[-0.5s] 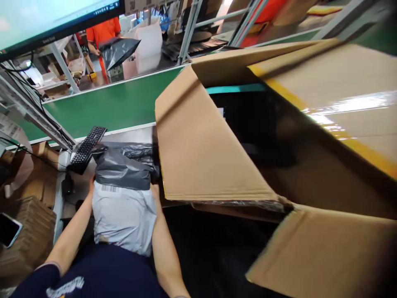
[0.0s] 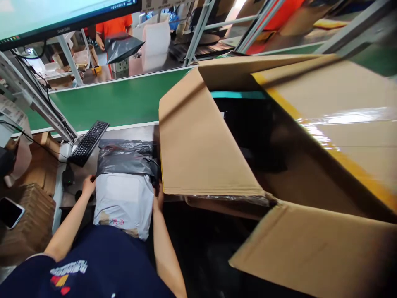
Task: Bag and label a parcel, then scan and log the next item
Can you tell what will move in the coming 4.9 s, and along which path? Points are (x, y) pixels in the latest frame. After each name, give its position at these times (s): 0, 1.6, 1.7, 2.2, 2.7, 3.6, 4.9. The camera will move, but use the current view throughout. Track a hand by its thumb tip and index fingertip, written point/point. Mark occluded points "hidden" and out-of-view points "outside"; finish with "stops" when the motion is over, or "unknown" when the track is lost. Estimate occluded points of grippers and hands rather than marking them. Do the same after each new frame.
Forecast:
dark grey mailer bag: (128, 159) (123, 108) (123, 107) (123, 162) (127, 168) (128, 167) (111, 162)
left hand: (97, 179)/(98, 177) (56, 76)/(52, 86) (55, 79)/(51, 89) unknown
right hand: (153, 183)/(153, 180) (172, 48)/(174, 55) (172, 48)/(174, 55) (153, 191)/(153, 188) (149, 216)/(150, 211) (105, 205)/(103, 208) unknown

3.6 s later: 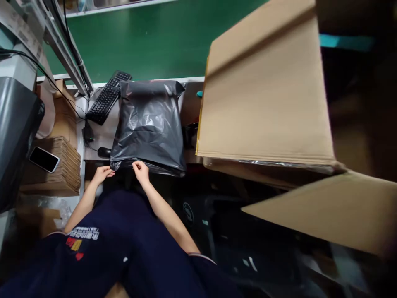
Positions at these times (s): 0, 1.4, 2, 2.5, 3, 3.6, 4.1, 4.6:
dark grey mailer bag: (150, 128) (132, 121) (145, 130) (149, 117) (147, 118) (149, 115) stops
left hand: (114, 169)/(112, 169) (92, 177)/(89, 169) (103, 156)/(116, 155) (107, 138)/(110, 139) (96, 141)/(103, 134) (112, 148)/(113, 141) (107, 141)/(106, 139) (110, 125)/(111, 128)

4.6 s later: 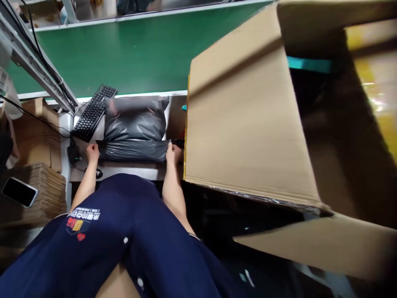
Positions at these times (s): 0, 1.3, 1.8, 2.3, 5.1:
dark grey mailer bag: (135, 130) hidden hidden (144, 138) hidden
left hand: (96, 144)/(97, 147) outside outside (104, 98)/(104, 104) unknown

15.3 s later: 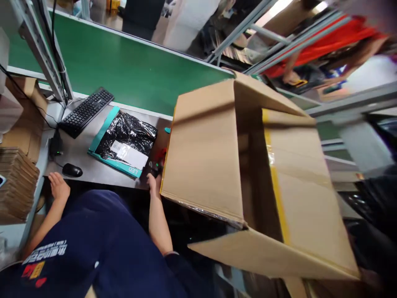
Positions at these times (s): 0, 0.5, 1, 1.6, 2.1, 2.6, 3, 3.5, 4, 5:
teal package in black wrap: (124, 142) (124, 142) (124, 142) (124, 142) (124, 142) (122, 137) (120, 132) (125, 127) (122, 129) (130, 138)
black handheld barcode scanner: hidden (139, 155) (144, 155) (144, 153) (143, 153) (145, 159) (140, 171) (131, 174) (124, 181) (132, 164)

